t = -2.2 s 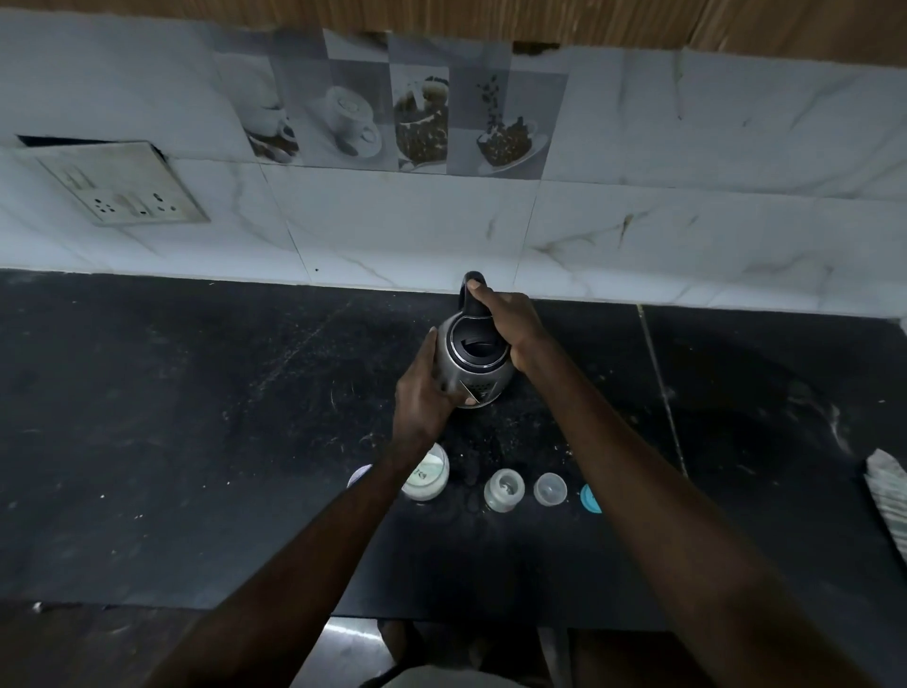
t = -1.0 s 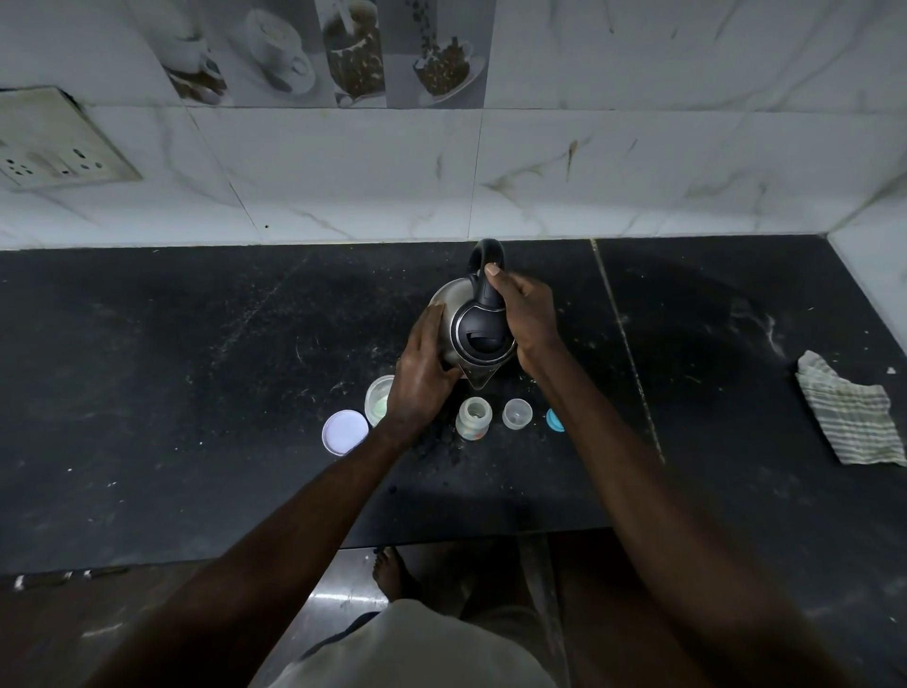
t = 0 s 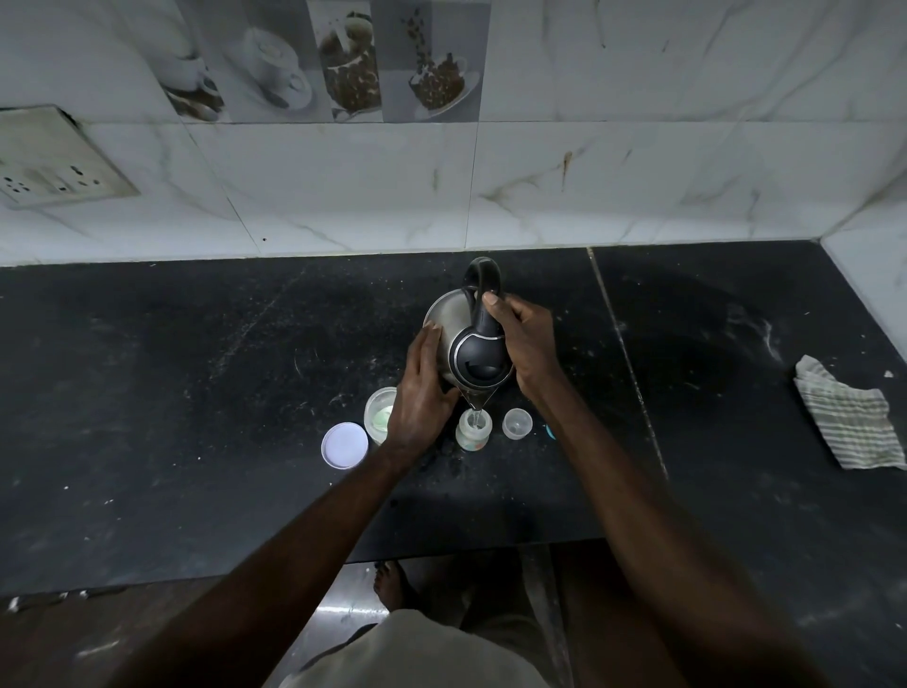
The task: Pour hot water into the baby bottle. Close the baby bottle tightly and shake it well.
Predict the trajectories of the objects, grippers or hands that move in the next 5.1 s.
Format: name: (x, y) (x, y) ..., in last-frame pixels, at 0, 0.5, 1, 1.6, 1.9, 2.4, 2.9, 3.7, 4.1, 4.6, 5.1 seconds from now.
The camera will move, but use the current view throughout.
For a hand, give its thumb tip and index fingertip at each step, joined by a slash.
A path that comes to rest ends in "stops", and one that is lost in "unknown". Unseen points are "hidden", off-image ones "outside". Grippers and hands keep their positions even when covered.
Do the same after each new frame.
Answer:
steel electric kettle: (469, 340) (470, 339) (472, 335) (471, 333) (471, 332) (468, 334) (457, 326) (435, 308) stops
left hand: (462, 391)/(436, 328) (462, 388)/(436, 326) (464, 383)/(438, 323) (465, 381)/(437, 319) (458, 382)/(434, 320) (458, 383)/(426, 317) (445, 368)/(415, 303) (431, 333)/(400, 279) (429, 329)/(398, 273) (421, 333)/(386, 276) (473, 435)/(481, 360)
right hand: (487, 300)/(482, 313) (486, 299)/(482, 311) (488, 295)/(485, 312) (487, 290)/(481, 302) (483, 284)/(480, 304) (473, 272)/(472, 296) (457, 258)/(457, 283) (421, 224)/(430, 254) (423, 224)/(432, 252) (430, 223)/(434, 253) (548, 373)/(536, 366)

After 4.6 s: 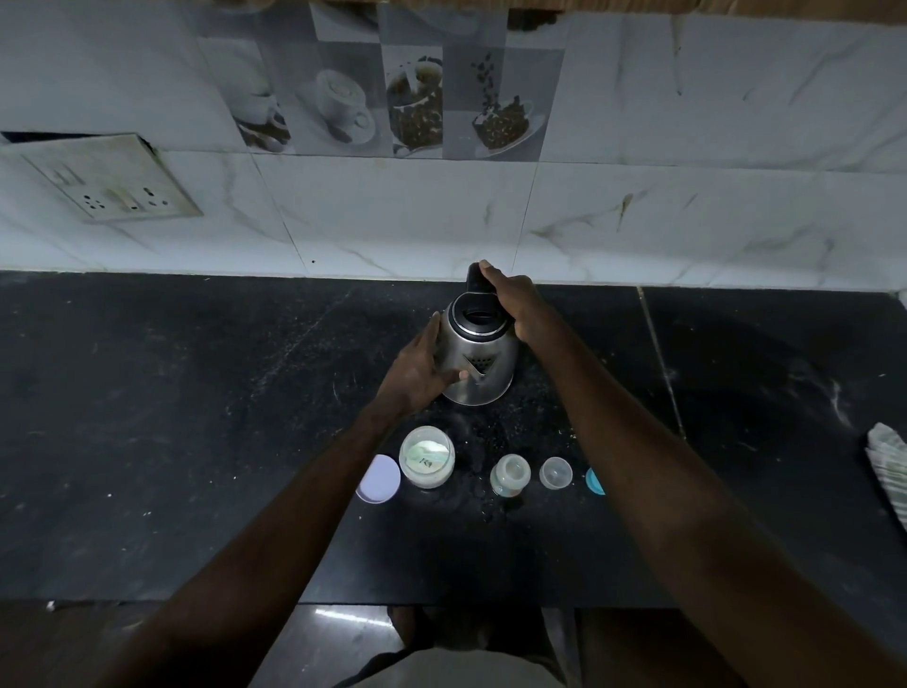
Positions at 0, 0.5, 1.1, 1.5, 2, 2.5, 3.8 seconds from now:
blue bottle ring with nipple: (594, 481) (594, 481) (593, 478) (529, 464) (511, 473) stops
left hand: (465, 374)/(433, 313) (513, 489)/(526, 411) (518, 499)/(514, 446) (519, 492)/(515, 468) (521, 498)/(520, 467) (522, 494)/(524, 466) (523, 493)/(517, 463)
right hand: (482, 262)/(483, 292) (594, 424)/(580, 414) (593, 493)/(588, 469) (535, 484)/(524, 453) (516, 486)/(512, 455) (511, 471)/(527, 453) (508, 480)/(522, 443)

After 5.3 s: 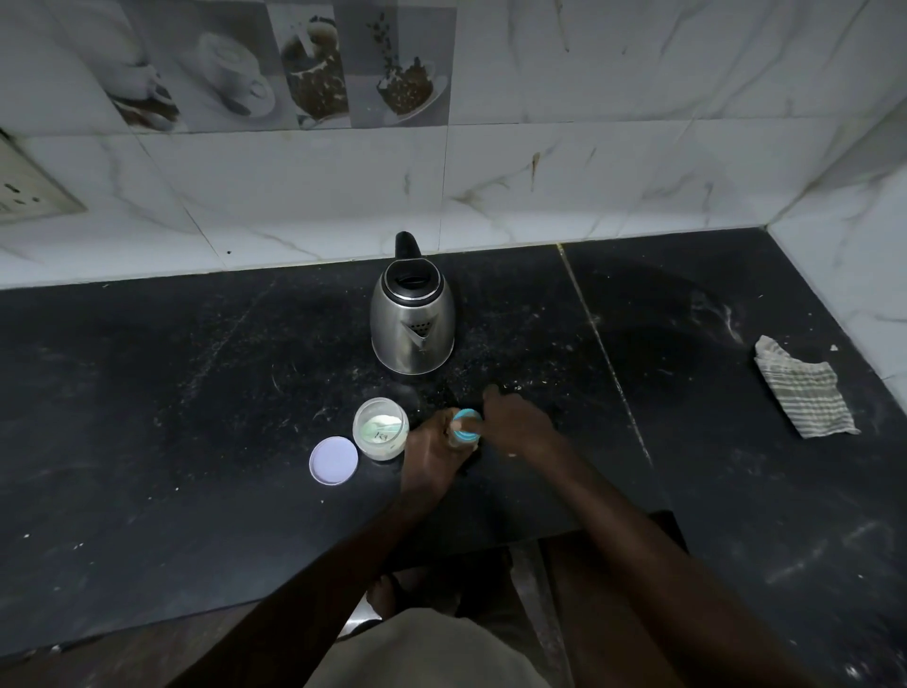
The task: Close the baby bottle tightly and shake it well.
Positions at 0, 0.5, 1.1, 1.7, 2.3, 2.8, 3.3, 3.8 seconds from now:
clear plastic bottle cap: hidden (497, 423) (469, 404) (468, 420) (462, 418) (462, 418) (460, 418) (469, 396)
right hand: (470, 415)/(490, 413) (495, 428)/(491, 413) (467, 423)/(474, 395) (474, 439)/(465, 398) (466, 430)/(481, 403) (467, 422)/(477, 411) (465, 423)/(473, 408) (460, 425)/(468, 362)

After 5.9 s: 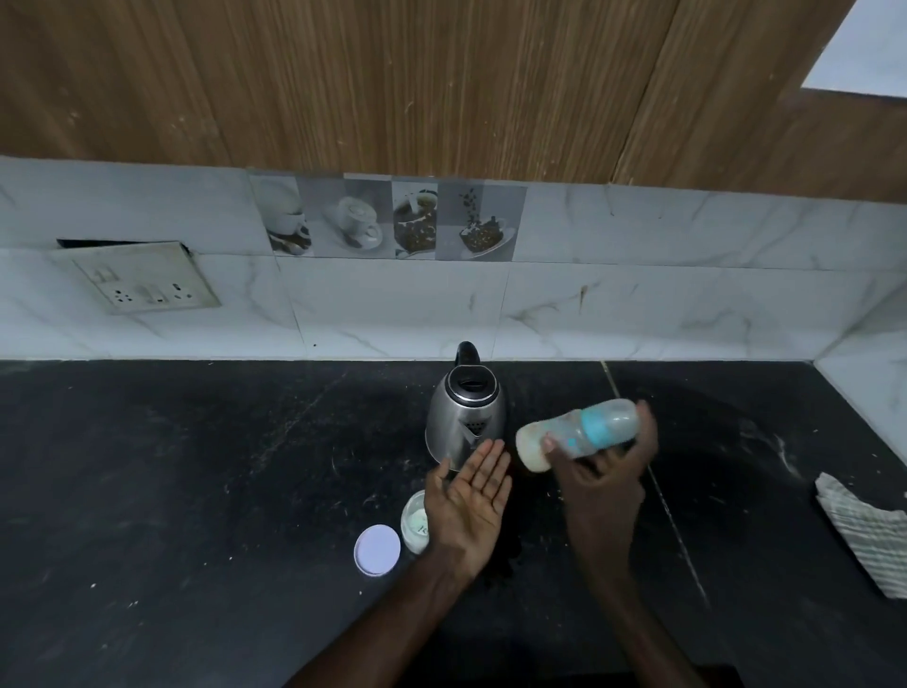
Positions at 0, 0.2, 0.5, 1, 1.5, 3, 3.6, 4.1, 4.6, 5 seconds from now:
clear baby bottle: (550, 441) (525, 459) (541, 456) (525, 470) (514, 489) (501, 498) (542, 460) (540, 470) (527, 489) (516, 486)
blue bottle ring with nipple: (595, 427) (564, 435) (584, 442) (565, 450) (541, 457) (525, 460) (586, 447) (583, 451) (561, 463) (549, 454)
clear plastic bottle cap: (618, 420) (584, 421) (606, 433) (586, 439) (556, 438) (535, 440) (611, 440) (606, 439) (582, 446) (566, 434)
left hand: (458, 454)/(496, 443) (460, 450)/(496, 441) (461, 454)/(498, 445) (471, 459)/(507, 451) (474, 458)/(509, 452) (471, 461)/(505, 453) (472, 460)/(504, 451) (470, 467)/(503, 458) (475, 467)/(507, 458) (474, 458)/(508, 449)
right hand: (527, 467)/(592, 405) (517, 475)/(584, 412) (526, 469)/(602, 417) (518, 473)/(593, 420) (509, 482)/(568, 415) (504, 484)/(557, 414) (532, 465)/(606, 422) (539, 472)/(614, 420) (526, 487)/(592, 424) (514, 479)/(574, 415)

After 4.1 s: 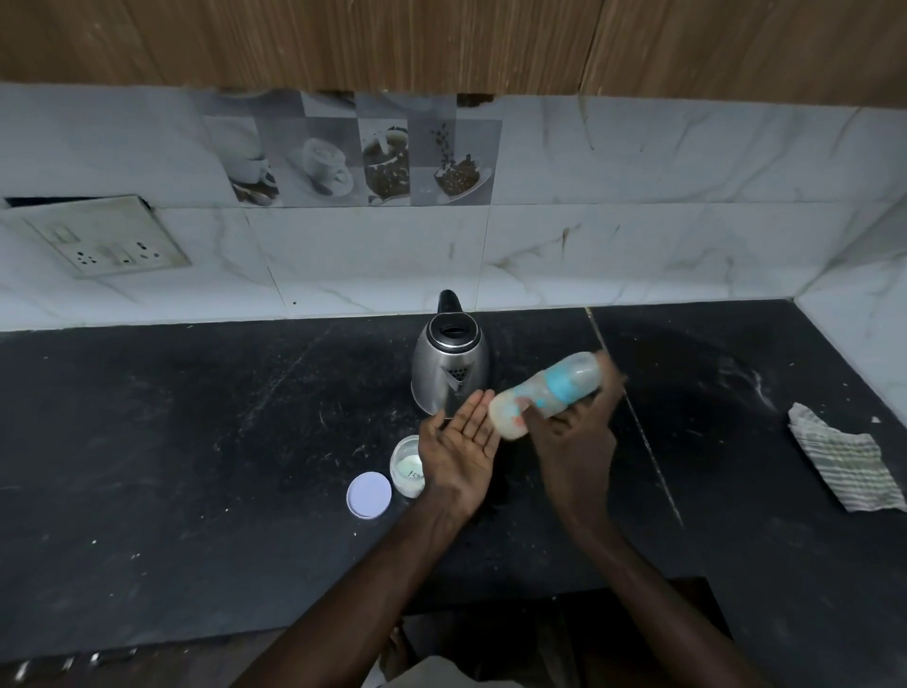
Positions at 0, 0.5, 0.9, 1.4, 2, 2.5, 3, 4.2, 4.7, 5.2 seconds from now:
clear baby bottle: (519, 406) (506, 424) (495, 422) (503, 407) (530, 377) (500, 414) (489, 438) (553, 385) (537, 389) (528, 399)
blue bottle ring with nipple: (560, 384) (539, 397) (527, 389) (536, 367) (577, 356) (527, 381) (515, 400) (603, 376) (584, 373) (574, 377)
clear plastic bottle cap: (582, 372) (558, 380) (542, 369) (553, 346) (603, 345) (545, 359) (529, 378) (626, 371) (607, 364) (596, 365)
right hand: (517, 408)/(590, 352) (505, 422)/(569, 358) (493, 415)/(551, 350) (503, 386)/(569, 323) (522, 369)/(599, 326) (496, 398)/(559, 334) (496, 412)/(547, 357) (558, 374)/(624, 350) (542, 381)/(604, 347) (532, 393)/(596, 348)

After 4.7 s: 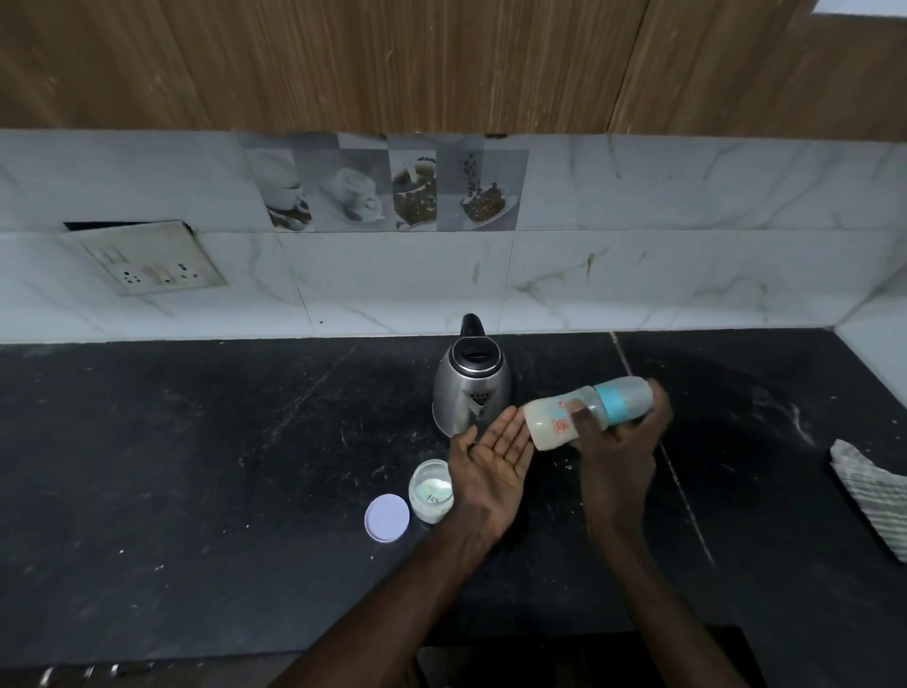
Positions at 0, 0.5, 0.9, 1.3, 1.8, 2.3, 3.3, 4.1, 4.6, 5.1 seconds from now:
clear baby bottle: (560, 418) (551, 429) (522, 463) (528, 445) (525, 451) (515, 453) (513, 457) (516, 452) (531, 428) (548, 421)
blue bottle ring with nipple: (609, 404) (599, 408) (551, 425) (567, 420) (558, 421) (549, 425) (542, 422) (548, 417) (573, 402) (593, 400)
clear plastic bottle cap: (633, 396) (622, 396) (565, 405) (587, 404) (576, 404) (568, 405) (557, 402) (566, 400) (594, 388) (615, 387)
right hand: (565, 411)/(630, 378) (555, 423)/(622, 379) (526, 445)/(577, 382) (534, 431)/(597, 379) (530, 436)/(593, 381) (521, 440)/(585, 381) (525, 434)/(581, 378) (531, 430)/(577, 383) (545, 413)/(602, 374) (562, 410)/(621, 376)

